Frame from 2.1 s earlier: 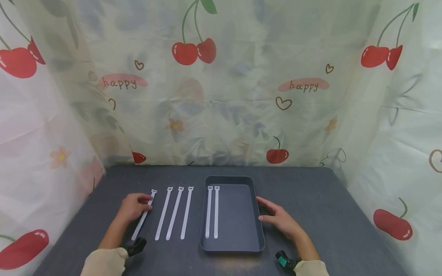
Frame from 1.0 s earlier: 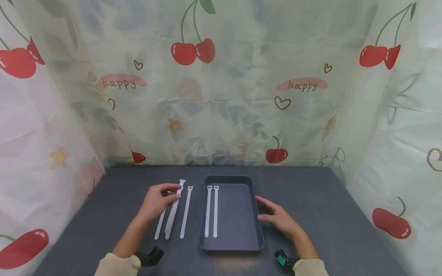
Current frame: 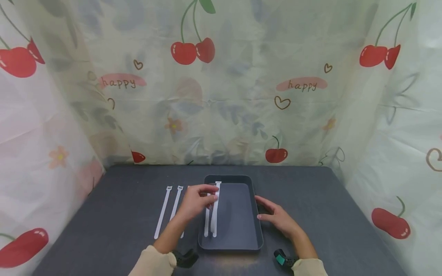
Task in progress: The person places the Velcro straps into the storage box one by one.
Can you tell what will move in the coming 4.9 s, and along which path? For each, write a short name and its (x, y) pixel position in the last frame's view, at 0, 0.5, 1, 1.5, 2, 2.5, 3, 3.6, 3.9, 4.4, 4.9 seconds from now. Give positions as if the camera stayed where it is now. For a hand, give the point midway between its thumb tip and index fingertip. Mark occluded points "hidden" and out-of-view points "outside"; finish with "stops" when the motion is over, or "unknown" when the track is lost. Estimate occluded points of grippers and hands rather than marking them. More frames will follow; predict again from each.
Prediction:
white Velcro strap: (215, 206) (227, 212) (228, 219) (225, 220) (223, 220) (224, 219) (224, 220) (224, 213) stops
left hand: (218, 192) (229, 198) (231, 205) (229, 208) (226, 208) (225, 209) (227, 211) (226, 208) (226, 207) (227, 199) (217, 189)

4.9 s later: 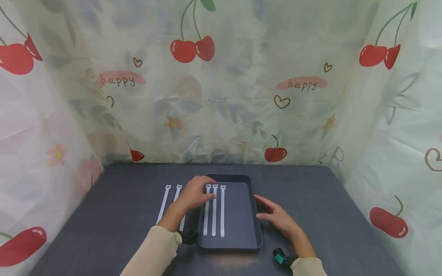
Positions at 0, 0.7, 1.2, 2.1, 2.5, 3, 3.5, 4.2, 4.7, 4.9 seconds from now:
white Velcro strap: (162, 210) (162, 210) (162, 210) (159, 212) (159, 213) (157, 216) (167, 208) (187, 200) (207, 199) (215, 198)
left hand: (216, 188) (194, 189) (182, 193) (166, 198) (165, 199) (166, 201) (174, 192) (193, 185) (211, 186) (218, 186)

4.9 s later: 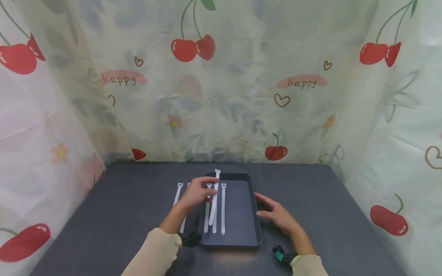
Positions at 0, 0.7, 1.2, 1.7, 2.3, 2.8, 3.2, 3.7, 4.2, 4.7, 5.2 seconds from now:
white Velcro strap: (215, 197) (236, 202) (238, 207) (237, 211) (238, 211) (244, 209) (250, 209) stops
left hand: (218, 184) (237, 191) (240, 198) (240, 199) (238, 201) (243, 200) (247, 200) (246, 201) (243, 197) (227, 194) (205, 190)

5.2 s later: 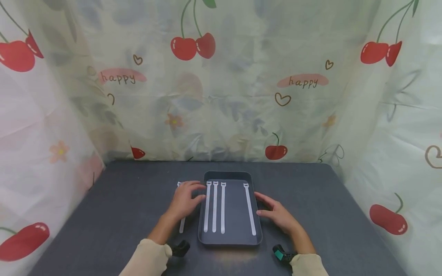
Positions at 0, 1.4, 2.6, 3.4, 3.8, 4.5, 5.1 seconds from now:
white Velcro strap: hidden (174, 210) (174, 203) (194, 196) (208, 196) (233, 204) (240, 210)
left hand: (206, 190) (179, 194) (182, 186) (203, 179) (218, 181) (235, 186) (241, 193)

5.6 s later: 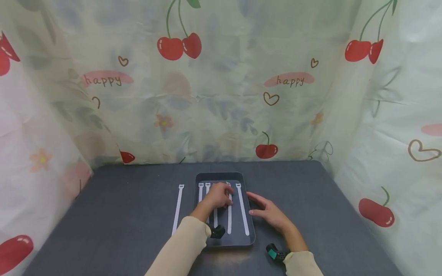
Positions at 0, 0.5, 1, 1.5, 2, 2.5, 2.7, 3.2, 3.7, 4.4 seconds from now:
white Velcro strap: (178, 210) (178, 210) (178, 210) (178, 210) (178, 210) (178, 210) (178, 210) (178, 210) (162, 216) (159, 220)
left hand: (232, 195) (233, 196) (234, 196) (235, 195) (229, 185) (206, 183) (199, 184) (185, 193) (179, 199) (178, 200)

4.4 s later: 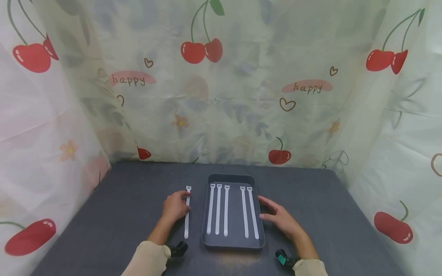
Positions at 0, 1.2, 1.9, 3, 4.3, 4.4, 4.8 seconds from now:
white Velcro strap: (187, 212) (193, 206) (214, 196) (240, 203) stops
left hand: (190, 199) (198, 192) (214, 180) (236, 190) (238, 199) stops

